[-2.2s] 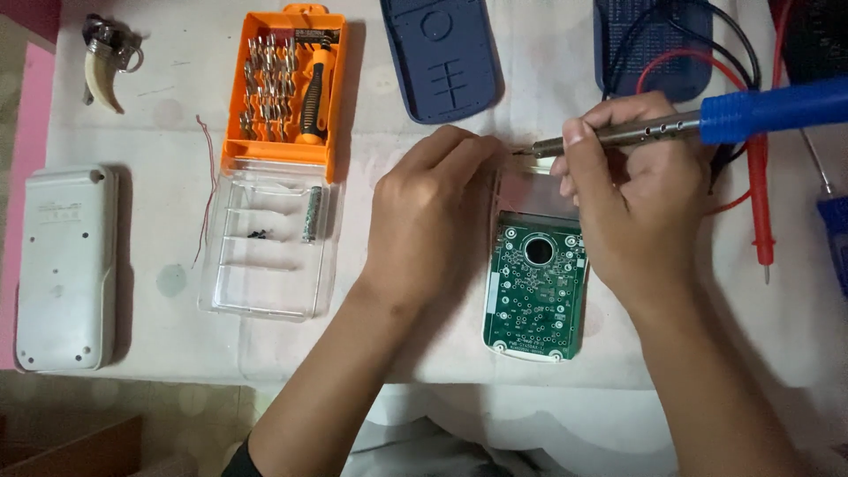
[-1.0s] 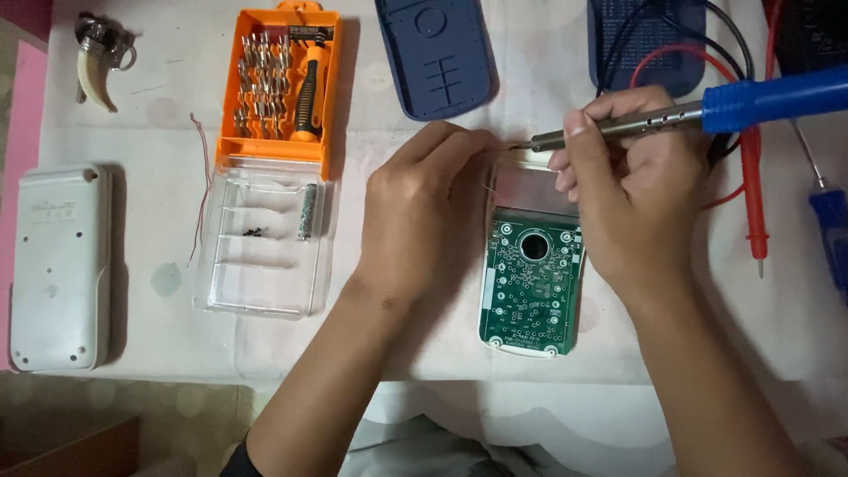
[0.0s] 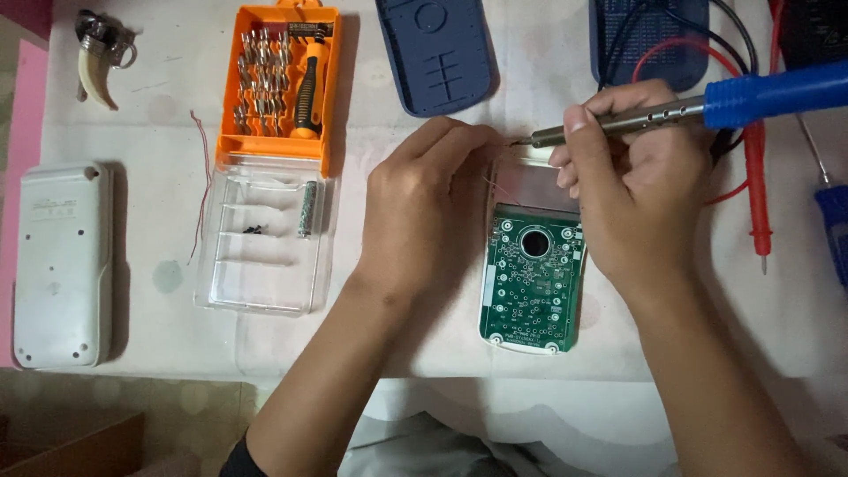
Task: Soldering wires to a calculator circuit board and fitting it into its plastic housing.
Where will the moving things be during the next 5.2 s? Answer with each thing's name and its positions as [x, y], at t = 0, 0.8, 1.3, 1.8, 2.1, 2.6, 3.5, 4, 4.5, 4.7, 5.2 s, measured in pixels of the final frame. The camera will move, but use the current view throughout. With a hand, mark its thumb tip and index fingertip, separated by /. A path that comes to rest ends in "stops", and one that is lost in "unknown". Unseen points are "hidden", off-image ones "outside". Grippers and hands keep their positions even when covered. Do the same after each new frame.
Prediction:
short thin red wire: [492, 184] [493, 187] [494, 188] [497, 198] [499, 199] [500, 200] [487, 178] [479, 166] [475, 160] [470, 156] [461, 147]
left hand: [487, 142]/[501, 145] [483, 143]/[499, 143] [484, 143]/[500, 143] [492, 141]/[500, 144] [490, 142]/[503, 143] [488, 145]/[501, 153] [485, 157]/[497, 133] [503, 236]/[491, 242] [495, 207]/[495, 216] [482, 208]/[485, 210] [468, 200]/[462, 186]

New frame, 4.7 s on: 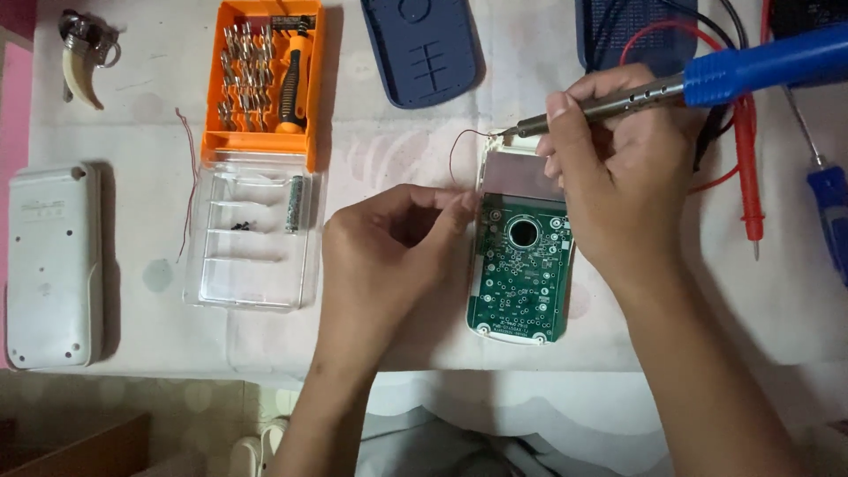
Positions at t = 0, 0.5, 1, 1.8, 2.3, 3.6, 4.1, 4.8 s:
blue-handled soldering iron: [692, 83] [691, 80] [694, 82] [721, 87] [723, 93] [704, 170] [693, 176] [689, 176]
left hand: [467, 202]/[471, 204] [452, 194]/[446, 180] [459, 209]/[458, 188] [460, 208]/[461, 189] [457, 208]/[462, 191] [461, 208]/[465, 182] stops
right hand: [557, 97]/[566, 104] [555, 95]/[565, 99] [556, 96]/[565, 98] [589, 85]/[595, 90] [593, 102]/[596, 112] [572, 176]/[583, 185] [558, 183]/[569, 192] [552, 184]/[561, 188]

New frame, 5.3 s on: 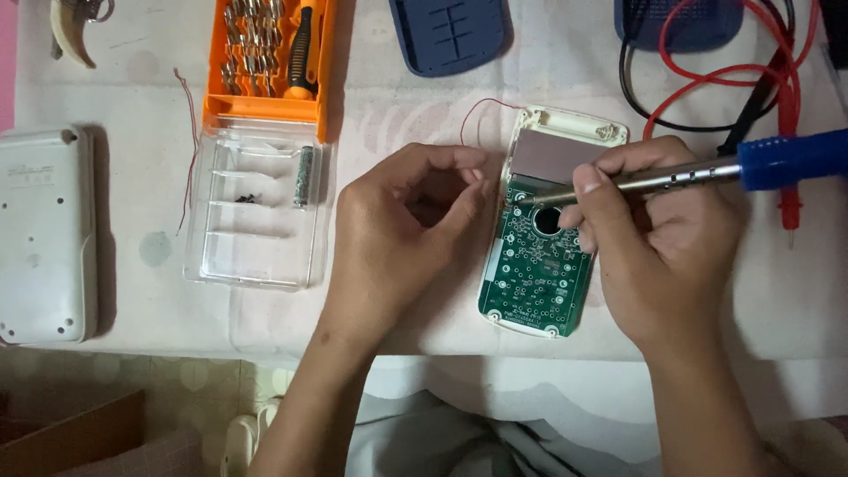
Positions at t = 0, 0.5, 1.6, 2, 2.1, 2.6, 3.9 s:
blue-handled soldering iron: [735, 166] [735, 167] [735, 165] [739, 162] [741, 162] [796, 159] outside
short thin red wire: [469, 113] [465, 111] [468, 108] [471, 106] [468, 106] hidden [76, 107]
left hand: [484, 187]/[485, 161] [484, 187]/[487, 164] [492, 181]/[492, 162] [494, 182]/[494, 157] [491, 181]/[491, 156] [152, 37]/outside unknown
right hand: [580, 169]/[589, 175] [581, 172]/[590, 176] [579, 172]/[588, 175] [582, 169]/[592, 178] [591, 167]/[601, 172] [635, 157]/[636, 164] [803, 130]/[768, 143]

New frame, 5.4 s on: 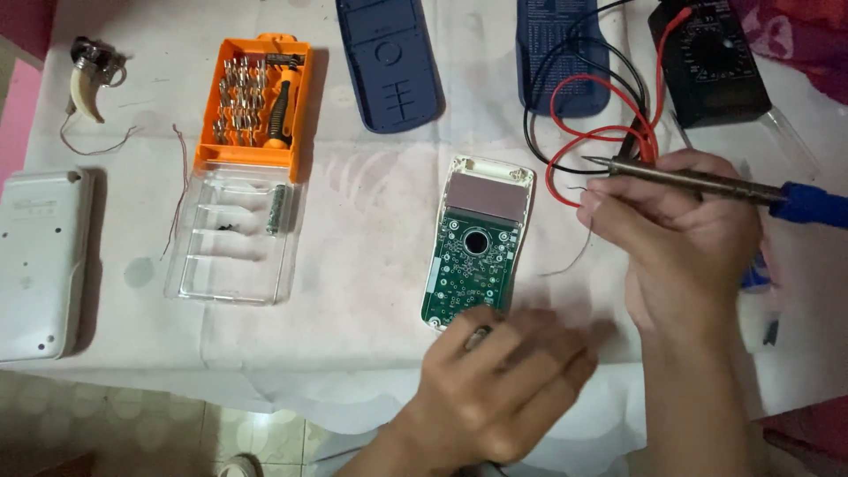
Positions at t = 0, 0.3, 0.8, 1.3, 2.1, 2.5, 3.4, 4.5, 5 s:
blue-handled soldering iron: [762, 195] [736, 188] [719, 191] [713, 198] [709, 199] [708, 198] [718, 195] [681, 209] [726, 226]
short thin black wire: [588, 238] [579, 226] [567, 214] [567, 216] [565, 212] [564, 213] [567, 207] [559, 192] [560, 207]
left hand: [584, 352]/[584, 353] [580, 322]/[536, 374] [529, 261]/[515, 276] [548, 268]/[516, 252] [546, 269]/[518, 241] [537, 266]/[517, 234] [536, 269]/[518, 234] [542, 282]/[514, 234] [512, 237]/[510, 266]
right hand: [583, 201]/[654, 170] [566, 185]/[615, 170] [554, 171]/[577, 165] [557, 172]/[579, 166] [558, 169]/[596, 168] [555, 171]/[583, 173] [565, 174]/[581, 160] [585, 203]/[578, 211] [654, 193]/[632, 197]

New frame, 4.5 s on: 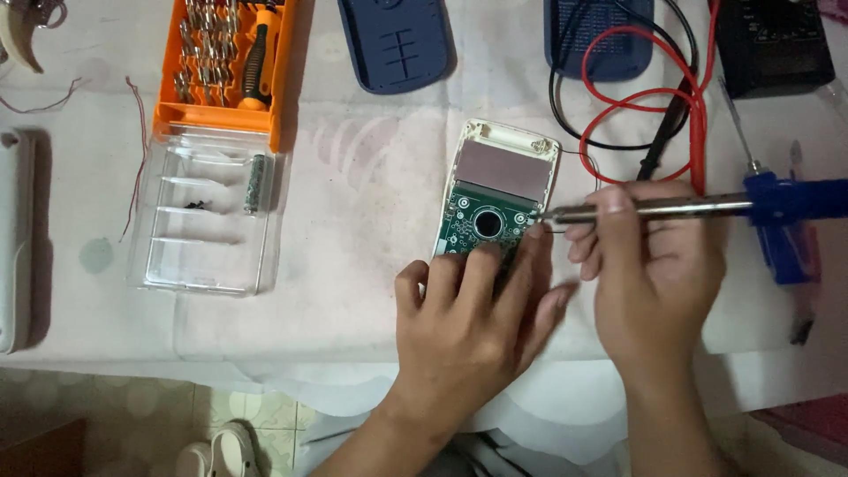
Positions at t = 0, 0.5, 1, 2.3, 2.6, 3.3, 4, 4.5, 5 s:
blue-handled soldering iron: [742, 203] [796, 226] [830, 244] [775, 234] [758, 234] [739, 229] [728, 231] stops
short thin black wire: [595, 179] [594, 197] [598, 170] [504, 165] [522, 137] stops
left hand: [569, 287]/[536, 227] [533, 231]/[530, 266] [562, 253]/[574, 281] [487, 193]/[461, 194] [505, 209]/[515, 203] stops
right hand: [621, 190]/[609, 198] [708, 182]/[676, 184] [761, 192]/[716, 187] [649, 206]/[633, 211] [627, 207]/[617, 215] [617, 200]/[604, 214] [600, 204]/[592, 219] [599, 204]/[587, 225] [599, 205]/[593, 220]

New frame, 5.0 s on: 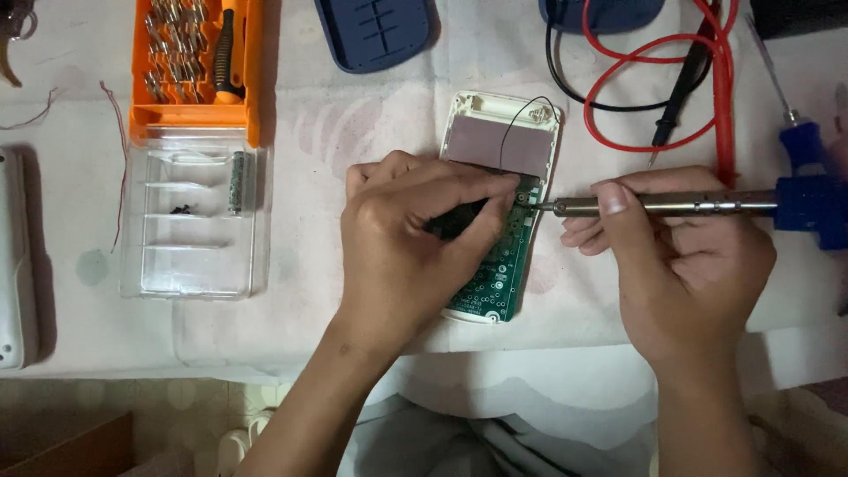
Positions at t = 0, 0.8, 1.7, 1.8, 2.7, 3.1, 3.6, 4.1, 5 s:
blue-handled soldering iron: [759, 203] [766, 209] [772, 210] [773, 209] outside outside outside outside outside
short thin black wire: [514, 115] [516, 111] [522, 105] [522, 105] hidden hidden hidden [504, 24] [515, 86]
left hand: [504, 194]/[516, 186] [503, 194]/[515, 190] [507, 190]/[520, 187] [507, 189]/[522, 186] [503, 177]/[531, 139] [473, 89]/[486, 82] [444, 114]/[435, 91] [467, 77]/[490, 36] [495, 76]/[510, 81]
right hand: [609, 181]/[604, 198] [606, 187]/[601, 201] [610, 190]/[605, 194] [610, 191]/[607, 192] [776, 74]/[732, 72] [756, 91]/[717, 91] [736, 102]/[708, 99] [737, 107]/[706, 108] [731, 112]/[698, 111]

